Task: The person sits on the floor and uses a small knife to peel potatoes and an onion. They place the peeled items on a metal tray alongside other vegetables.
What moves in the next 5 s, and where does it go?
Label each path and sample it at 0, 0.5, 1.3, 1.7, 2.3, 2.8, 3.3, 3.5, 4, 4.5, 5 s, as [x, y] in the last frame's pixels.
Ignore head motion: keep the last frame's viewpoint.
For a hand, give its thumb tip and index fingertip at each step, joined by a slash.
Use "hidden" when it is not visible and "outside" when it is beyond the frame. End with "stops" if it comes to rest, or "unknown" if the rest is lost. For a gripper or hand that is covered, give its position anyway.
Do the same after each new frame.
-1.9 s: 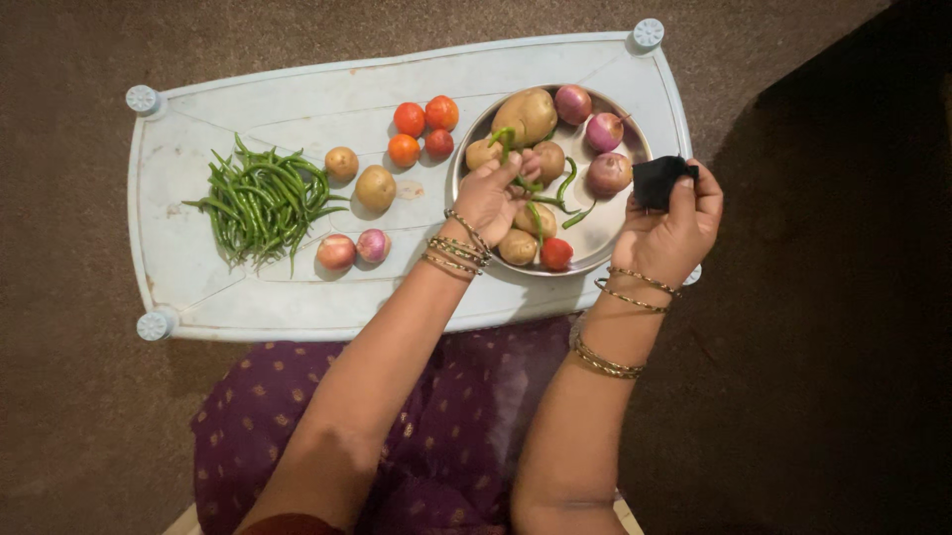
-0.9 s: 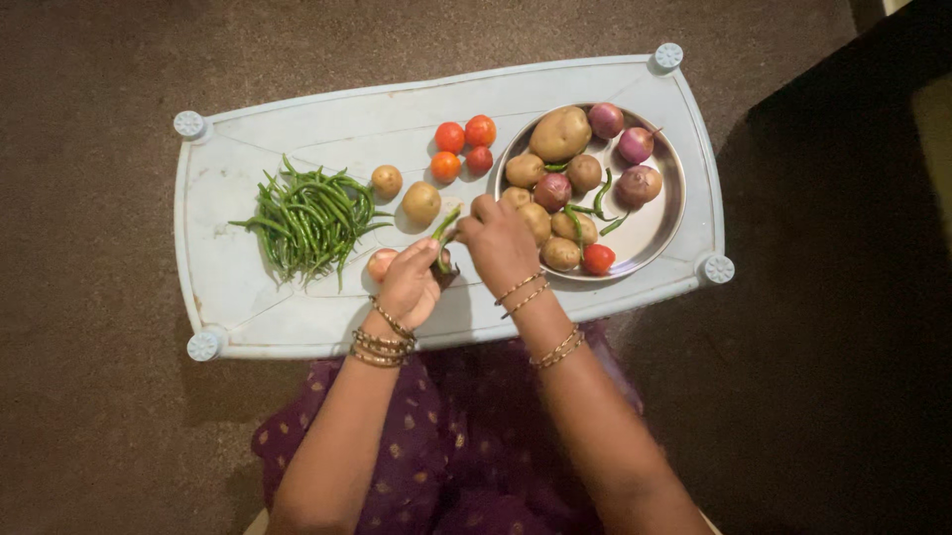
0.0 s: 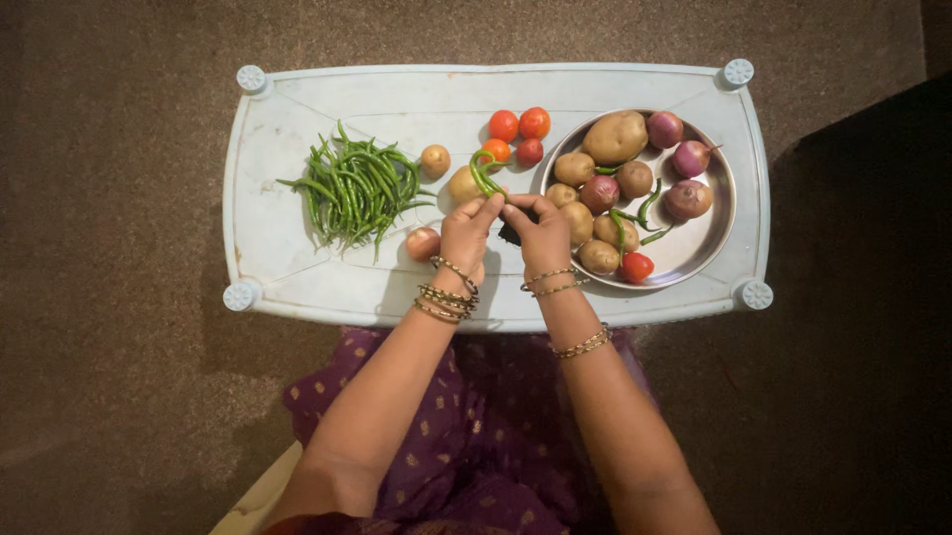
small black cloth: [512, 229] [529, 206] [524, 211] [521, 213] [500, 223] [480, 233] [509, 221] [558, 196] [720, 190] hidden hidden
small bunch of green chilies: [485, 177] [465, 167] [518, 179] [470, 171] [486, 232] [490, 227] [495, 223] [471, 179] hidden hidden hidden
left hand: [497, 199]/[506, 195] [482, 188]/[495, 193] [499, 218]/[496, 217] [470, 200]/[470, 212] [482, 238]/[474, 237] [483, 234]/[478, 236] [481, 235]/[471, 234] [456, 199]/[450, 205] [346, 197]/[327, 202] [370, 188]/[351, 178] [370, 190]/[353, 180]
right hand: [506, 209]/[506, 200] [535, 188]/[534, 176] [513, 187]/[504, 179] [522, 190]/[521, 175] [499, 226]/[491, 223] [495, 227]/[468, 209] [497, 233]/[501, 219] [532, 205]/[548, 198] [700, 171]/[711, 174] [570, 188]/[579, 163] [595, 205]/[620, 173]

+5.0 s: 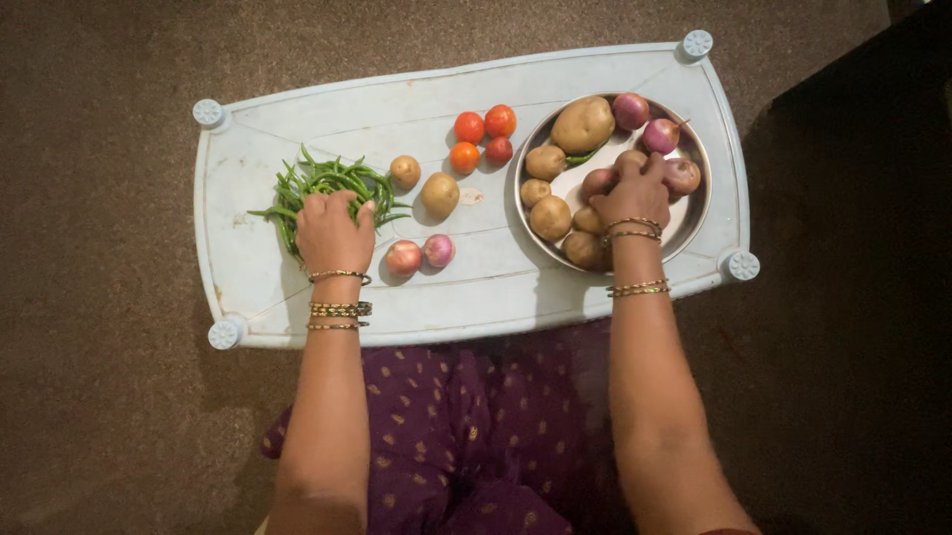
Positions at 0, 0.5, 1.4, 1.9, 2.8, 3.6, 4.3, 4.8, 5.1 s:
small black cloth: hidden hidden [529, 188] [509, 192] [472, 201] [469, 204] [504, 198] [509, 197] [511, 195]
red onion: [599, 186] [563, 170] [471, 205] [464, 202] [451, 195] [453, 192] [474, 202] stops
left hand: [370, 207]/[353, 199] [405, 204]/[396, 191] [457, 192]/[470, 182] [464, 191]/[484, 182] [437, 183]/[455, 171] [444, 182]/[455, 167] [483, 196]/[478, 179] [461, 190]/[472, 180] [462, 190]/[474, 177]
right hand: [594, 203]/[617, 169] [546, 188]/[575, 165] [511, 184]/[512, 173] [482, 210]/[475, 184] [473, 216]/[475, 206] [477, 220]/[474, 209] [507, 193]/[503, 186] [503, 203]/[503, 190] [507, 201]/[502, 181]

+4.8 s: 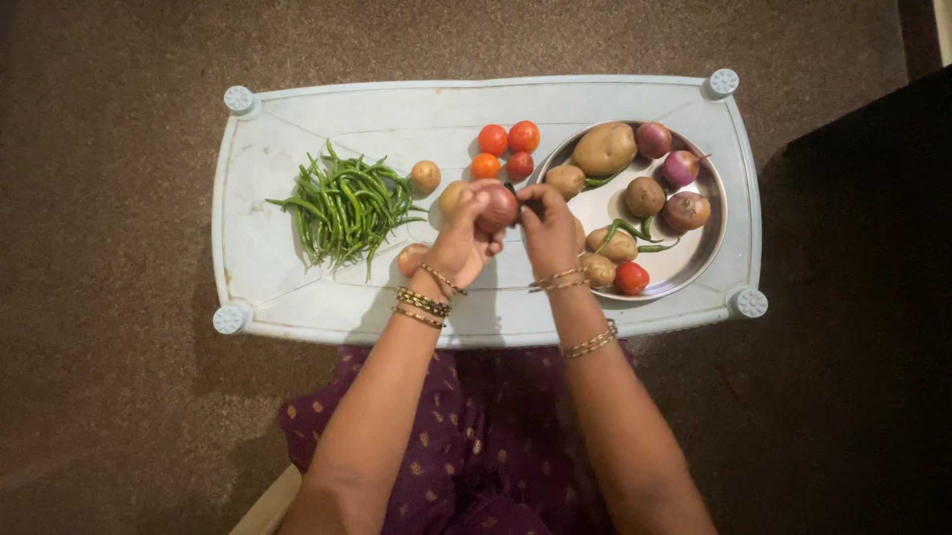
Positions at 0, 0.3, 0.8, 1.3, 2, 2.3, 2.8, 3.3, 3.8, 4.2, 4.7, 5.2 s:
small black cloth: [525, 205] [528, 203] [529, 208] [482, 215] [538, 200] [479, 217] [523, 198] [474, 213] [518, 195] [486, 217] [508, 199] [493, 203]
left hand: [481, 193]/[491, 185] [481, 194]/[493, 182] [488, 198]/[500, 182] [465, 189]/[481, 179] [514, 213]/[504, 197] [460, 188]/[472, 178] [491, 201]/[508, 205] [450, 187]/[478, 184] [490, 209]/[498, 203] [467, 195]/[484, 181] [477, 197]/[499, 190] [465, 195]/[481, 185]
right hand: [519, 210]/[520, 198] [523, 209]/[520, 189] [526, 211]/[522, 196] [491, 231]/[483, 219] [539, 199]/[537, 189] [484, 236]/[477, 223] [529, 204]/[519, 189] [477, 238]/[469, 220] [526, 196]/[518, 198] [492, 222]/[491, 209] [514, 201]/[509, 187] [506, 213]/[503, 199]

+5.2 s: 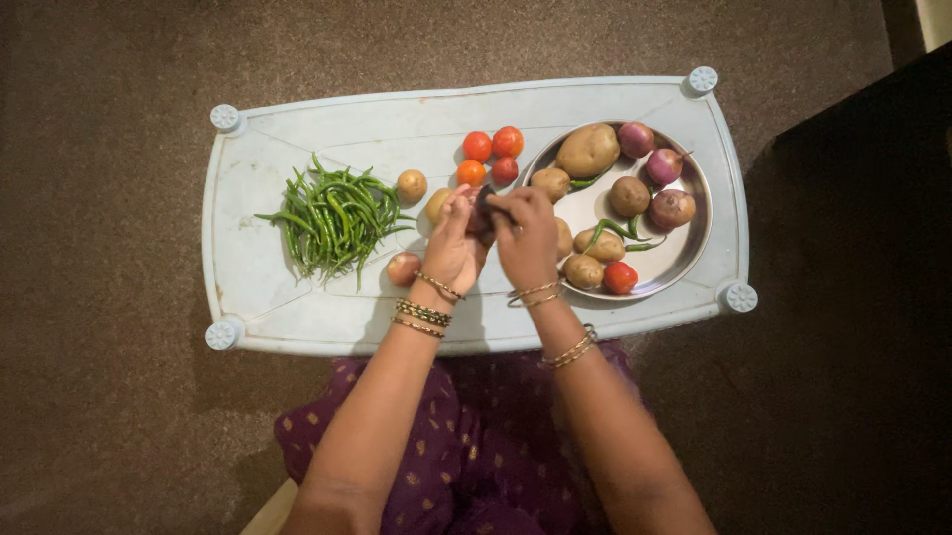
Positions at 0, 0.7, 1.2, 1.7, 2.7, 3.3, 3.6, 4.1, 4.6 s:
small black cloth: [483, 207] [523, 200] [467, 217] [514, 200] [522, 197] [460, 221] [469, 215] [509, 205] [480, 222]
red onion: [476, 213] [500, 217] [470, 201] [498, 218] [501, 217] [472, 205] [472, 202] [491, 215] [467, 204]
left hand: [455, 200]/[471, 189] [479, 208]/[496, 196] [446, 192]/[460, 177] [478, 206]/[488, 195] [479, 207]/[499, 193] [445, 195]/[463, 187] [447, 195]/[466, 183] [477, 204]/[481, 192] [445, 193]/[461, 191]
right hand: [497, 215]/[493, 202] [522, 205]/[517, 189] [469, 239]/[463, 225] [521, 201]/[511, 192] [526, 205]/[519, 189] [464, 245]/[457, 229] [474, 230]/[468, 217] [514, 207]/[511, 195] [495, 231]/[490, 220]

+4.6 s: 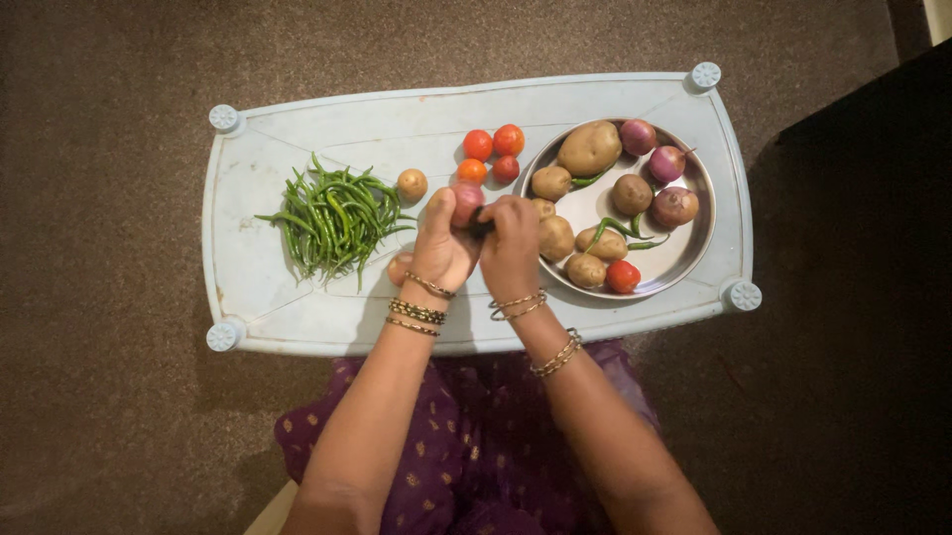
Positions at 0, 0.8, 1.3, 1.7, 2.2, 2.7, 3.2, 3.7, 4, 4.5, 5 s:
small black cloth: [479, 221] [460, 220] [519, 201] [481, 223] [526, 204] [476, 221] [522, 209] [502, 221] [529, 206] [475, 219] [498, 217]
red onion: [466, 204] [469, 204] [494, 215] [471, 197] [497, 217] [477, 201] [496, 213] [478, 204] [510, 223] [479, 203] [491, 223]
left hand: [443, 192]/[460, 191] [438, 194]/[460, 184] [480, 206]/[480, 193] [448, 189]/[464, 175] [482, 211]/[488, 196] [457, 196]/[465, 183] [485, 208]/[482, 194] [458, 196]/[470, 182] [500, 213]/[506, 199] [455, 197]/[477, 185] [474, 200]/[491, 192]
right hand: [494, 230]/[488, 219] [462, 241]/[456, 229] [524, 205]/[517, 189] [497, 238]/[489, 225] [523, 211]/[522, 195] [486, 235]/[477, 221] [530, 211]/[521, 194] [510, 225]/[505, 212] [531, 211]/[527, 196] [489, 234]/[477, 223] [513, 221]/[500, 206]

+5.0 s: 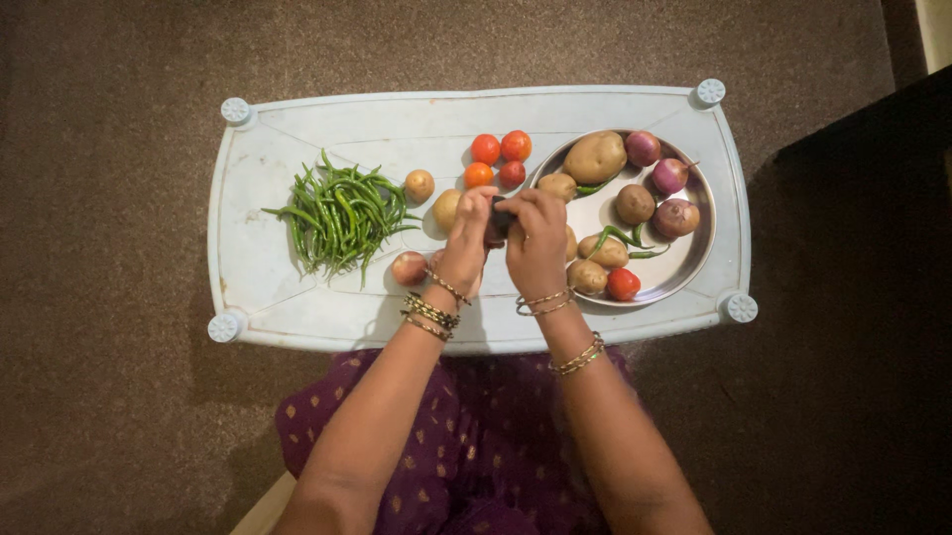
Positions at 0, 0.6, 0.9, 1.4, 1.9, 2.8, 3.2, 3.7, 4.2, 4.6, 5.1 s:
small black cloth: [501, 217] [491, 218] [498, 220] [523, 213] [486, 216] [509, 206] [519, 206] [531, 206] [471, 221] stops
red onion: [494, 223] [482, 206] [477, 206] [495, 217] [482, 206] [498, 223] [475, 206] [501, 219] [477, 206] [492, 225] [478, 203]
left hand: [478, 199]/[495, 193] [457, 196]/[474, 184] [456, 194]/[472, 184] [481, 204]/[489, 190] [468, 197]/[480, 187] [492, 208]/[492, 192] [451, 192]/[470, 187] [476, 200]/[500, 198] [448, 193]/[477, 188] [474, 201]/[497, 197] [460, 197]/[478, 190]
right hand: [516, 222]/[505, 206] [507, 235]/[497, 218] [512, 228]/[506, 213] [526, 217]/[519, 200] [500, 228]/[489, 213] [513, 209]/[515, 195] [477, 235]/[483, 228] [526, 211]/[525, 198] [473, 242]/[465, 224] [507, 211]/[502, 199] [479, 230]/[483, 223]

